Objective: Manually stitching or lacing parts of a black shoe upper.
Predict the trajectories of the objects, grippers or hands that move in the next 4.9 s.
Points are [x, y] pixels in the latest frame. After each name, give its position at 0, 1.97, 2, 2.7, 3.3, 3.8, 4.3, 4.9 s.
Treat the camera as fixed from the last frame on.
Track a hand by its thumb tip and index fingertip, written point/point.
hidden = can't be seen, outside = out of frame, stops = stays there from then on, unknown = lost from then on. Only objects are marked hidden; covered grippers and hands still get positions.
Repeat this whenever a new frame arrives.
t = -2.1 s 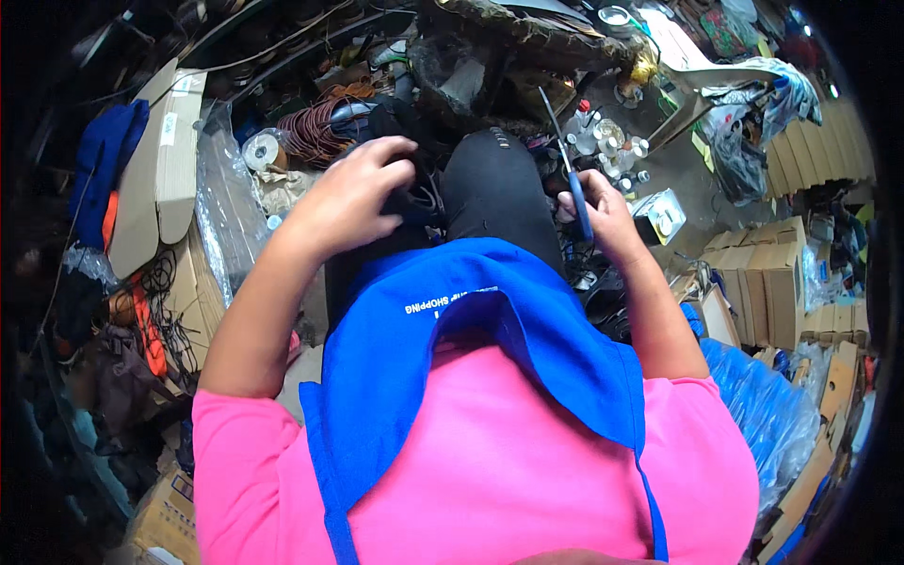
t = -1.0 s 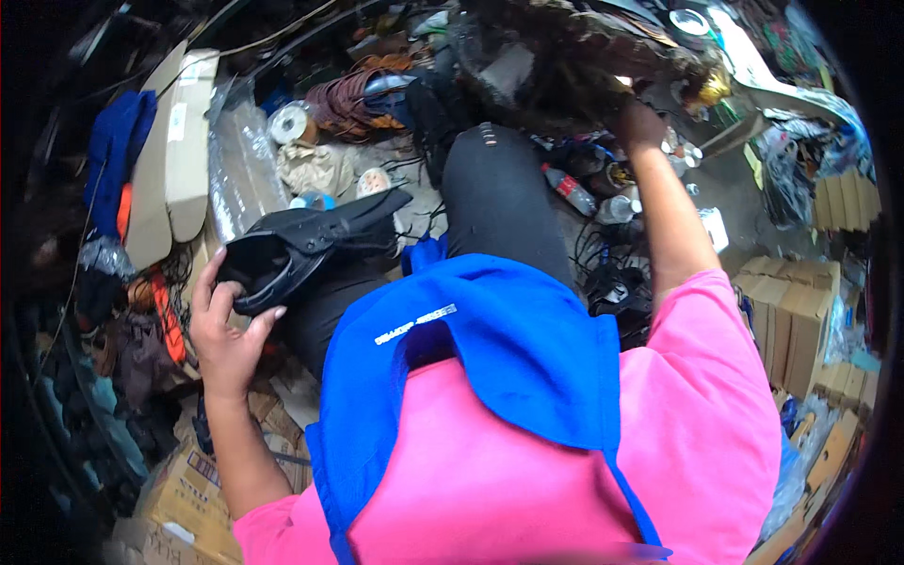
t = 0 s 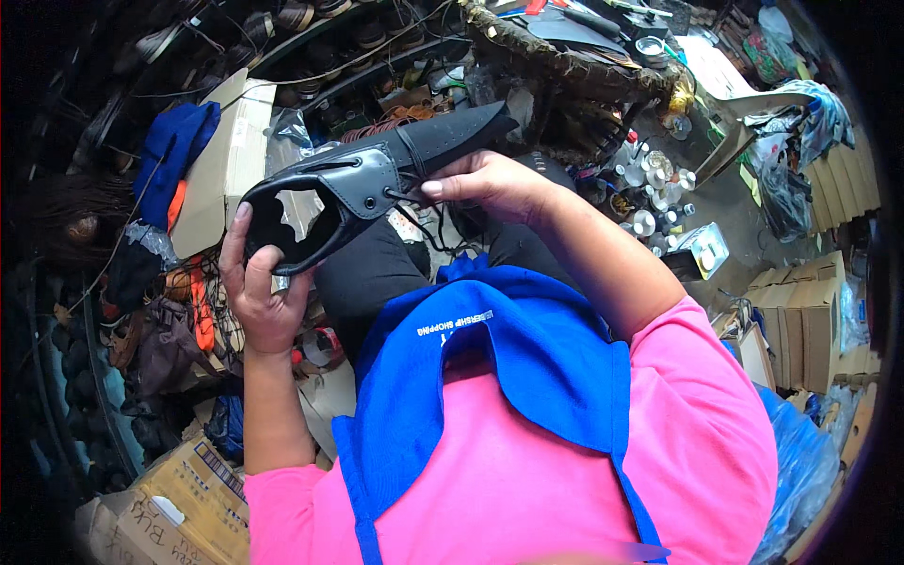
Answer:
black shoe upper: [364, 181] [531, 204] [526, 201] [528, 209] [516, 219] [526, 214] [515, 216] [498, 202]
left hand: [317, 254]/[283, 253] [542, 294]/[554, 279] [558, 296]/[572, 279] [466, 146]/[465, 161] [359, 147]/[354, 168] [531, 185]/[524, 184] [506, 182]/[503, 169] [504, 289]/[500, 206]
right hand: [428, 192]/[417, 199] [554, 169]/[568, 142] [549, 168]/[565, 141] [589, 198]/[577, 159] [577, 195]/[565, 189] [562, 201]/[554, 197] [545, 195]/[552, 206] [513, 195]/[528, 200]

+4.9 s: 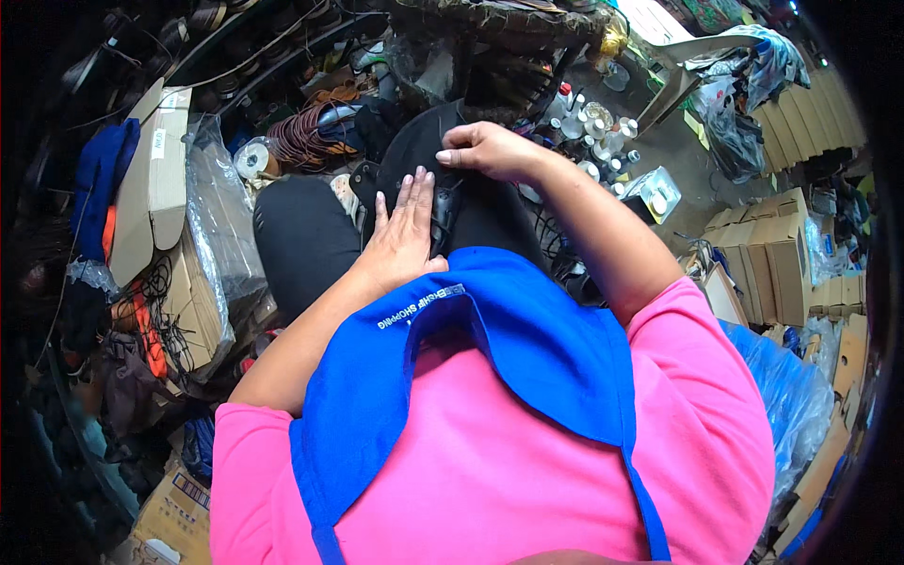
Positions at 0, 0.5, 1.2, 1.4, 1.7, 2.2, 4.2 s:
black shoe upper: [424, 169] [447, 170] [439, 168] [443, 159] [435, 164] [438, 181] [430, 184]
needle with black thread: hidden hidden hidden hidden hidden [478, 169] [545, 196]
left hand: [444, 260]/[427, 173] [460, 234]/[434, 165] [451, 256]/[430, 171] [460, 249]/[432, 165] [438, 190]/[434, 148] [446, 182]/[456, 158] [69, 144]/[83, 139]
right hand: [439, 160]/[456, 163] [454, 157]/[466, 133] [444, 147]/[468, 137] [446, 146]/[471, 136] [459, 152]/[467, 123] [508, 166]/[492, 167] [723, 138]/[690, 135]

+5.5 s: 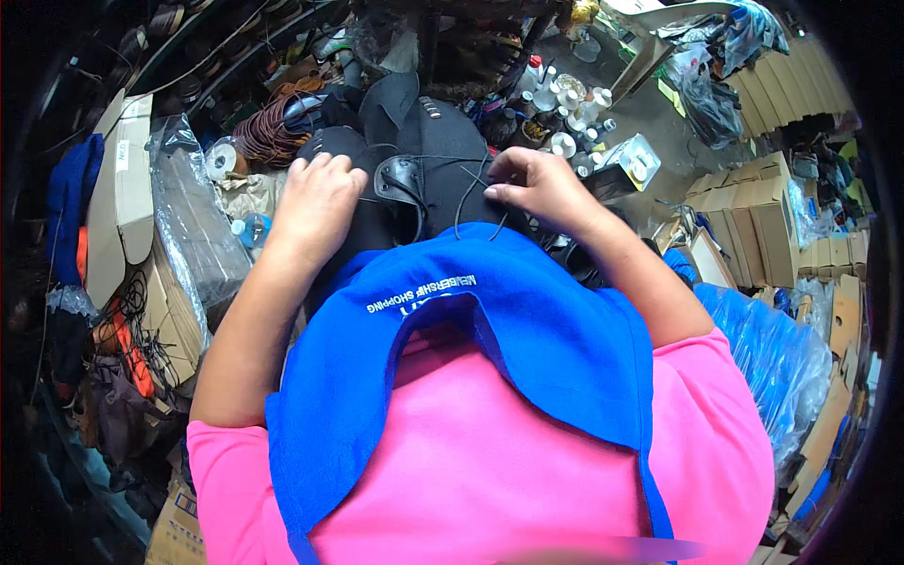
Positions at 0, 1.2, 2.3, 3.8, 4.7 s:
black shoe upper: [397, 167] [395, 154] stops
needle with black thread: [473, 177] [421, 153] [424, 155] [415, 163] [359, 179]
left hand: [342, 192]/[344, 190] [398, 142]/[399, 125] [401, 129]/[401, 110] [394, 194]/[394, 177] [328, 193]/[345, 168]
right hand: [492, 191]/[497, 178] [443, 153]/[433, 146] [454, 154]/[437, 149] [450, 164]/[432, 155] [455, 184]/[424, 165]

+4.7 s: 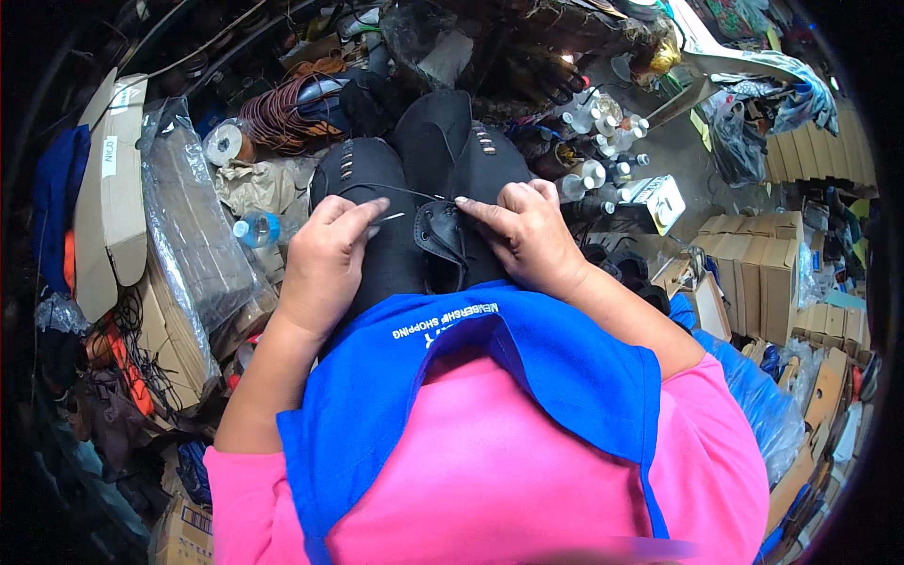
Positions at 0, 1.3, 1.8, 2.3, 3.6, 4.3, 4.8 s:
black shoe upper: [439, 201] [440, 199] [436, 197] [433, 197] [430, 186] stops
needle with black thread: [390, 216] [446, 197] [438, 200] [430, 201] [448, 191] [483, 189] [472, 185]
left hand: [353, 229]/[376, 204] [405, 199]/[429, 192] [402, 209]/[420, 189] [399, 211]/[408, 198] [433, 198]/[431, 183] [412, 195]/[424, 187] [403, 196]/[418, 189]
right hand: [494, 232]/[464, 208] [492, 199]/[466, 193] [486, 212]/[466, 193] [487, 211]/[467, 196] [464, 199]/[463, 185] [514, 221]/[522, 212] [508, 157]/[509, 142]

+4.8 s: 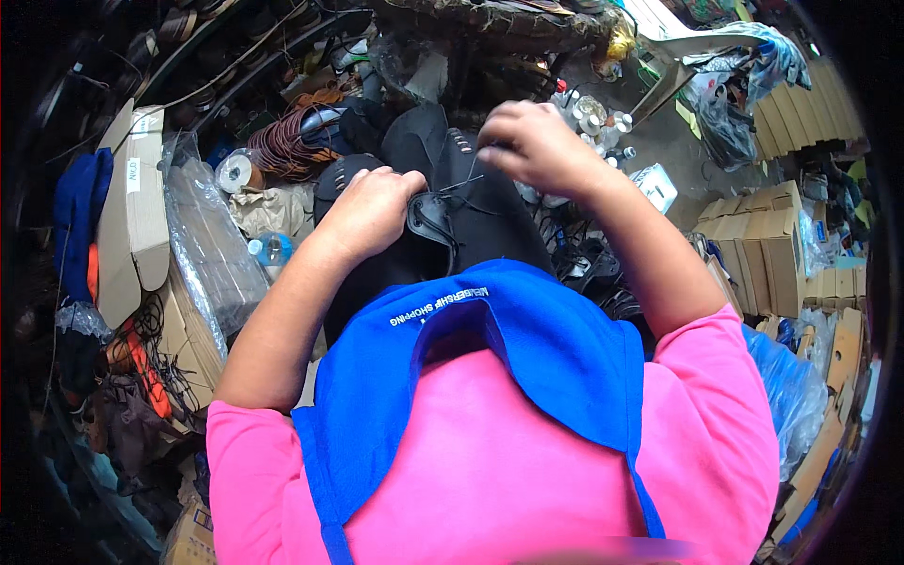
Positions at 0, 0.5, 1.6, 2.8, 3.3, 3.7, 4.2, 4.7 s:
needle with black thread: [460, 184] [441, 194] [473, 185] [503, 166] [502, 165] [454, 182] [451, 190] [453, 193]
left hand: [399, 200]/[413, 193] [364, 210]/[371, 206] [39, 312]/[33, 303] [437, 187]/[438, 155] [433, 190]/[436, 156] [432, 188]/[419, 177] stops
right hand: [489, 154]/[490, 142] [489, 189]/[473, 185] [746, 203]/[749, 195] [519, 173]/[512, 163] [511, 173]/[508, 164] [471, 182]/[467, 174] [465, 191]/[461, 183] [465, 197]/[463, 191]

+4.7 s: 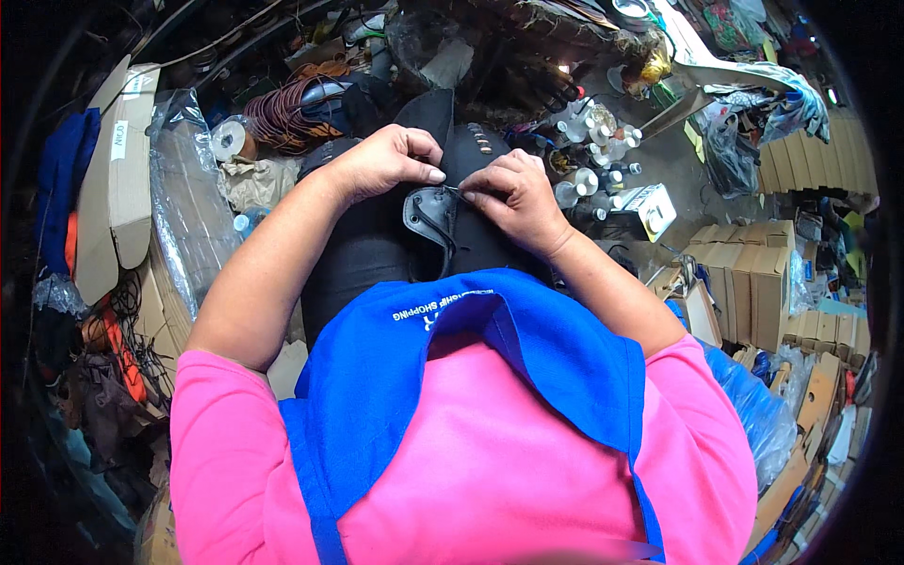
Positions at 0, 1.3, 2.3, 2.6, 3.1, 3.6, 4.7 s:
needle with black thread: [455, 188] [452, 192] [457, 184] [464, 179] [457, 185] [479, 182] hidden
left hand: [441, 183]/[428, 178] [426, 191]/[447, 184] [398, 187]/[404, 168] [319, 196]/[308, 193] [273, 128]/[271, 170] [265, 206]/[254, 193] [433, 197]/[441, 174]
right hand: [471, 198]/[470, 192] [473, 206]/[463, 198] [476, 198]/[473, 183] [510, 167]/[512, 159] [514, 196]/[530, 196] [609, 211]/[613, 174] [461, 189]/[477, 174]

